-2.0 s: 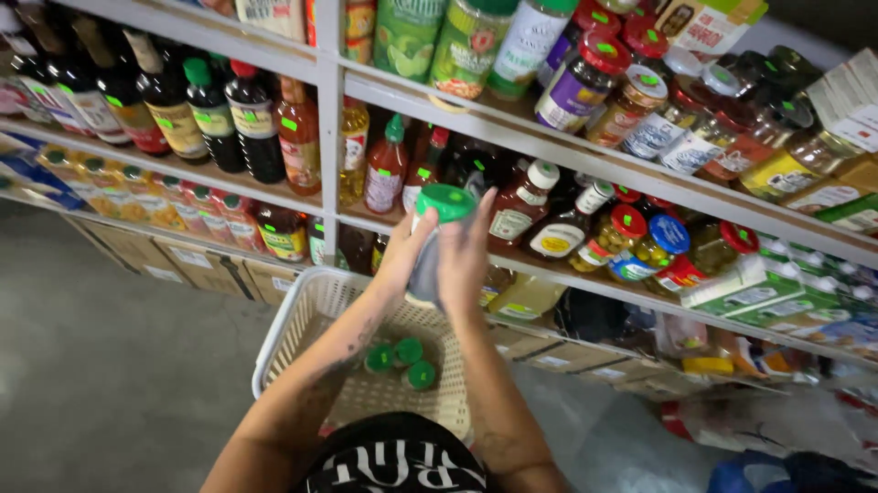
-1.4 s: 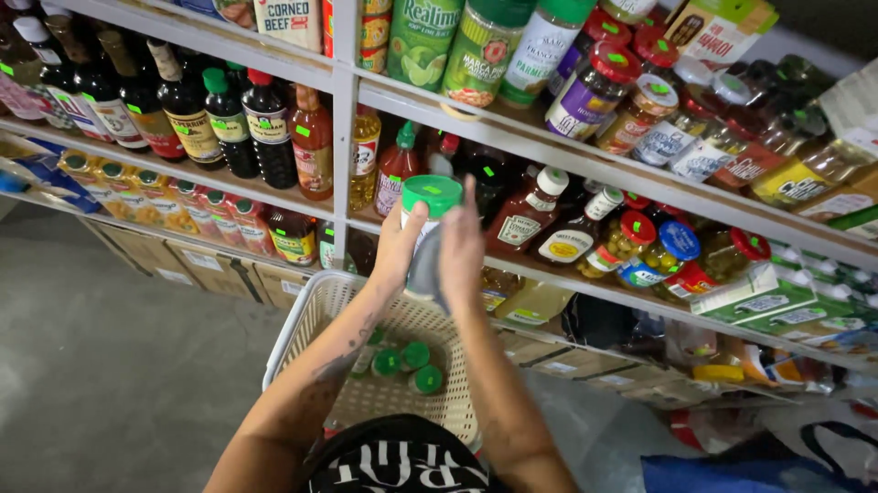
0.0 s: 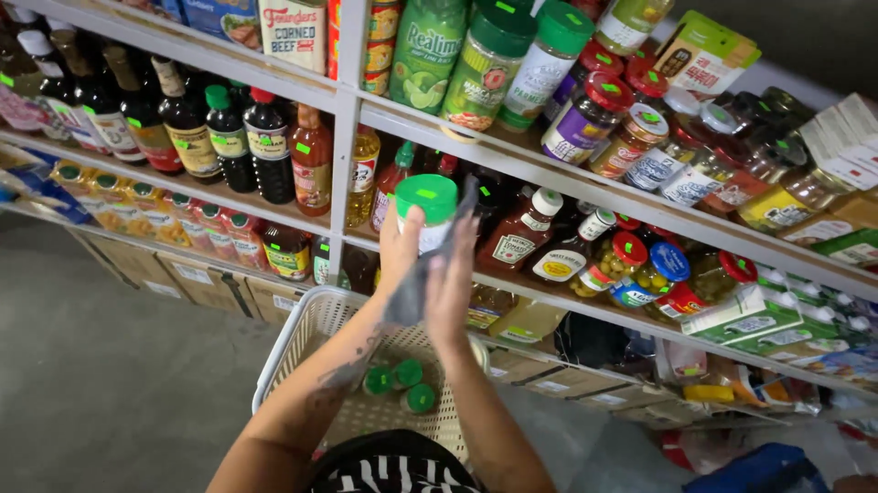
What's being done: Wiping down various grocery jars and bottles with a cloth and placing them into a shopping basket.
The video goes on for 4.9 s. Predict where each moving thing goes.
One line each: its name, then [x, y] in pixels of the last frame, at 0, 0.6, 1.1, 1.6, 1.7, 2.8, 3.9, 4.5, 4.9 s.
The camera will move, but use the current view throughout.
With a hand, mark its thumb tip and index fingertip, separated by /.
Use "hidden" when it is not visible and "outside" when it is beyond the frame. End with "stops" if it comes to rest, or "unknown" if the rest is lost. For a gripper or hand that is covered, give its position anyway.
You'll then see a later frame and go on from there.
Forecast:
green-lidded parmesan jar: [427, 222] [580, 157] [553, 89] [540, 90] [542, 86] [537, 79] hidden hidden hidden
green-lidded parmesan jar: [357, 386] [357, 386] hidden hidden hidden hidden hidden [362, 380] [388, 363]
gray cloth: [418, 281] [516, 241] [504, 194] [501, 211] [502, 207] [509, 201] [501, 266] [399, 387] [410, 372]
left hand: [416, 209]/[422, 196] [556, 221]/[528, 112] [515, 144]/[504, 94] [509, 143]/[498, 104] [512, 141]/[498, 102] [515, 140]/[507, 119] [475, 265]/[481, 226] [389, 357]/[363, 340] [396, 366]/[373, 337]
right hand: [433, 259]/[458, 223] [529, 189]/[559, 162] [510, 150]/[565, 122] [515, 149]/[544, 139] [515, 146]/[544, 139] [510, 138]/[540, 109] [506, 239]/[535, 221] [398, 375]/[408, 362] [413, 343]/[419, 345]

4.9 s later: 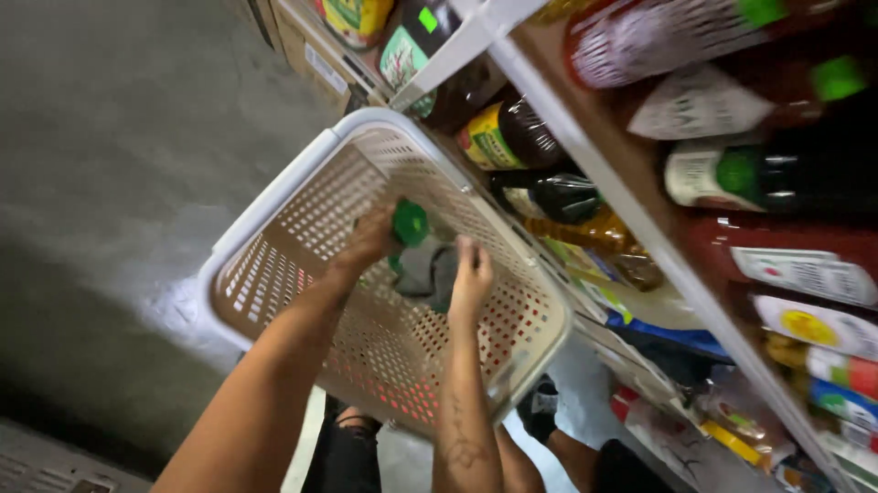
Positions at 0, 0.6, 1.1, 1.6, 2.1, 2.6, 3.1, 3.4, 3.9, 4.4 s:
green-lidded parmesan jar: [398, 223] [560, 320] hidden hidden hidden outside hidden outside outside outside
gray cloth: [428, 271] [707, 317] outside outside outside hidden outside [789, 374] outside outside
left hand: [412, 249]/[398, 193] [615, 384]/[566, 194] unknown
right hand: [452, 241]/[455, 240] [831, 333]/[767, 216] outside outside unknown

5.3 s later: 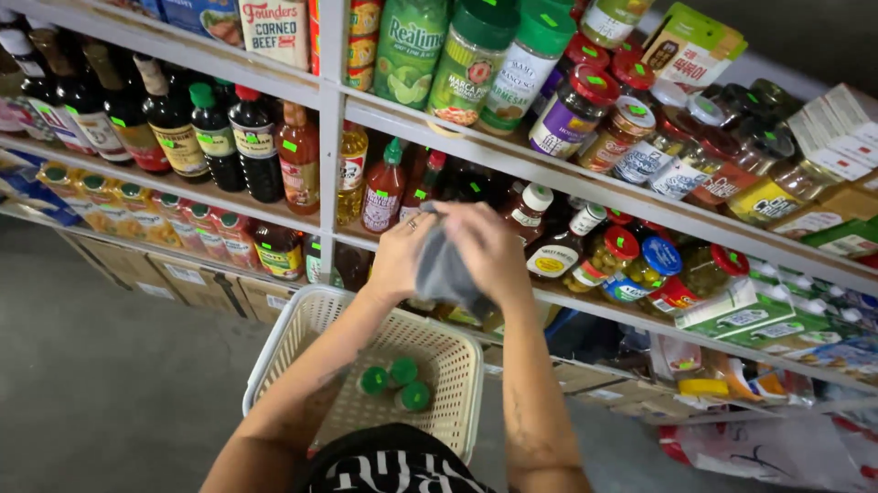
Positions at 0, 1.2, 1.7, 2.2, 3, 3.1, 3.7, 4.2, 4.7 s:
green-lidded parmesan jar: [428, 253] [442, 245] [411, 225] [432, 226] [432, 243] [433, 251] [426, 234] [443, 251] [433, 241]
gray cloth: [444, 267] [457, 285] [444, 279] [453, 300] [424, 286] [440, 282] [455, 296] [460, 290] [443, 291]
left hand: [456, 262]/[442, 224] [439, 225]/[446, 206] [387, 221]/[412, 201] [391, 205]/[424, 196] [419, 224]/[436, 223] [419, 226]/[439, 221] [402, 206]/[429, 204] [441, 237]/[446, 219] [427, 221]/[430, 206]
right hand: [446, 226]/[446, 200] [459, 231]/[484, 203] [456, 233]/[453, 207] [481, 240]/[458, 229] [434, 250]/[465, 214] [456, 236]/[460, 215] [467, 256]/[444, 238] [488, 225]/[504, 201] [470, 224]/[452, 204]

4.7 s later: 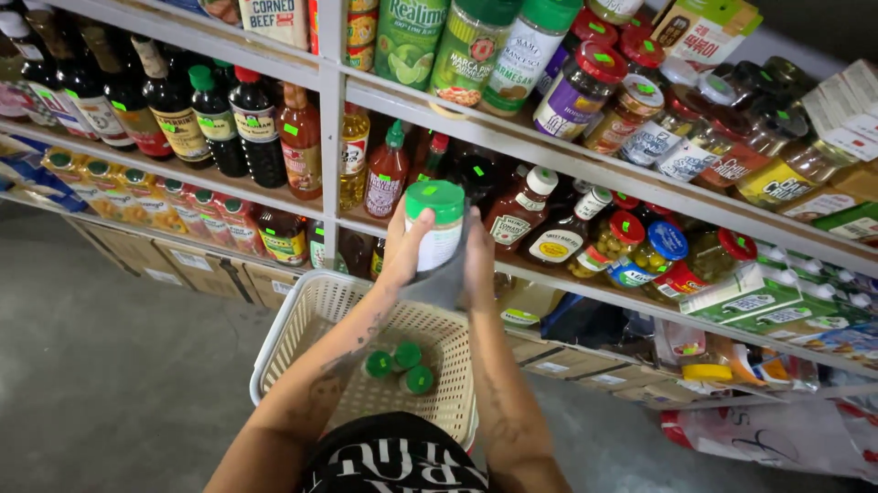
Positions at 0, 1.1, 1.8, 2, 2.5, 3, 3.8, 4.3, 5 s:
green-lidded parmesan jar: [434, 230] [435, 230] [431, 224] [442, 222] [410, 219] [429, 234] [436, 227] [423, 213] [428, 221]
gray cloth: [444, 281] [433, 284] [431, 299] [423, 297] [431, 290] [502, 271] [443, 276] [415, 287] [408, 315]
left hand: [427, 210]/[430, 194] [429, 212]/[436, 199] [400, 190]/[438, 195] [447, 207]/[438, 199] [381, 202]/[412, 192] [413, 212]/[421, 199] [422, 209]/[434, 197] [392, 199]/[425, 198] [438, 212]/[434, 199]
right hand: [472, 213]/[453, 192] [463, 221]/[479, 192] [471, 245]/[452, 237] [464, 242]/[472, 221] [463, 248]/[456, 233] [547, 223]/[525, 217] [483, 202]/[467, 191] [440, 245]/[457, 213] [443, 231]/[467, 198]

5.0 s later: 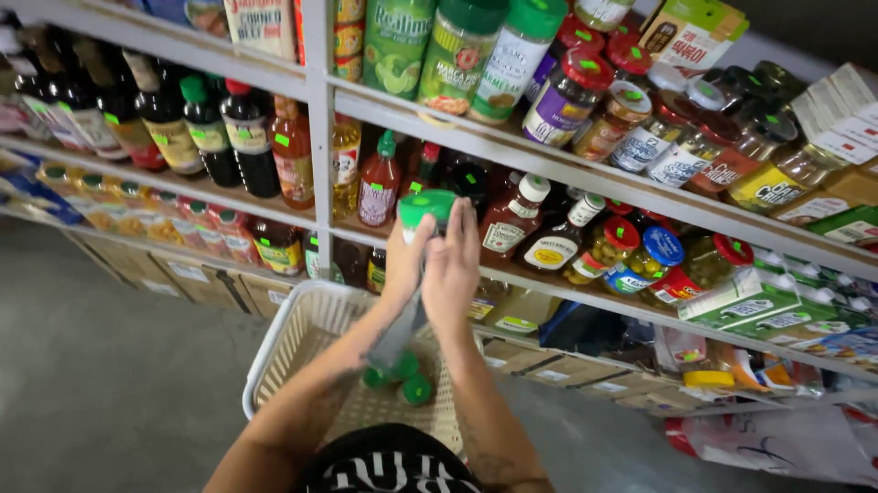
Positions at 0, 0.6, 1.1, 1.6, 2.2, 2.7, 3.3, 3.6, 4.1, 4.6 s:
green-lidded parmesan jar: [424, 226] [421, 225] [420, 223] [445, 225] [447, 229] [543, 100] [548, 59] [543, 47] [536, 51] [526, 66]
gray cloth: [402, 322] [425, 262] [427, 270] [474, 257] [457, 328] [500, 243] [495, 187] stops
left hand: [433, 217]/[430, 204] [406, 211]/[427, 219] [417, 206]/[424, 200] [426, 203]/[423, 189] [398, 182]/[468, 192] [543, 174]/[513, 58] [512, 106]/[510, 40] [500, 110]/[506, 47] [493, 113]/[497, 53] [501, 119]/[480, 109]
right hand: [437, 237]/[462, 203] [406, 276]/[430, 233] [391, 288]/[432, 241] [493, 241]/[481, 232] [455, 291]/[455, 239] [510, 177]/[558, 130] [516, 126]/[569, 80] [520, 120]/[565, 77] [515, 119]/[562, 75] [522, 128]/[540, 122]

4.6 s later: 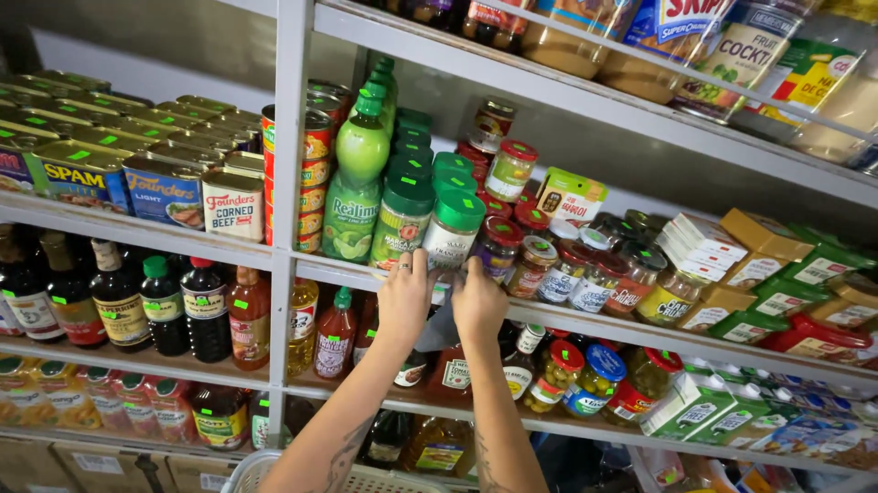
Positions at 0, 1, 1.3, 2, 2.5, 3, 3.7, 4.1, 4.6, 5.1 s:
green-lidded parmesan jar: [451, 231] [453, 224] [453, 218] [450, 213] [448, 210] hidden hidden hidden [449, 218] [449, 218]
green-lidded parmesan jar: hidden hidden hidden hidden hidden hidden outside outside [392, 473] [402, 423]
gray cloth: [439, 326] [444, 335] [447, 338] [449, 336] [448, 340] [445, 349] outside outside [419, 410] [432, 374]
left hand: [438, 270]/[420, 264] [438, 280]/[432, 249] [438, 280]/[432, 247] [437, 277]/[431, 248] [434, 275]/[430, 244] [437, 337]/[434, 306] outside outside [388, 486]/[382, 444] [411, 431]/[390, 397]
right hand: [456, 275]/[469, 270] [451, 274]/[458, 257] [450, 276]/[458, 251] [451, 276]/[457, 240] [449, 274]/[453, 247] [451, 306]/[452, 295] outside outside [428, 427]/[447, 408] [443, 364]/[422, 342]

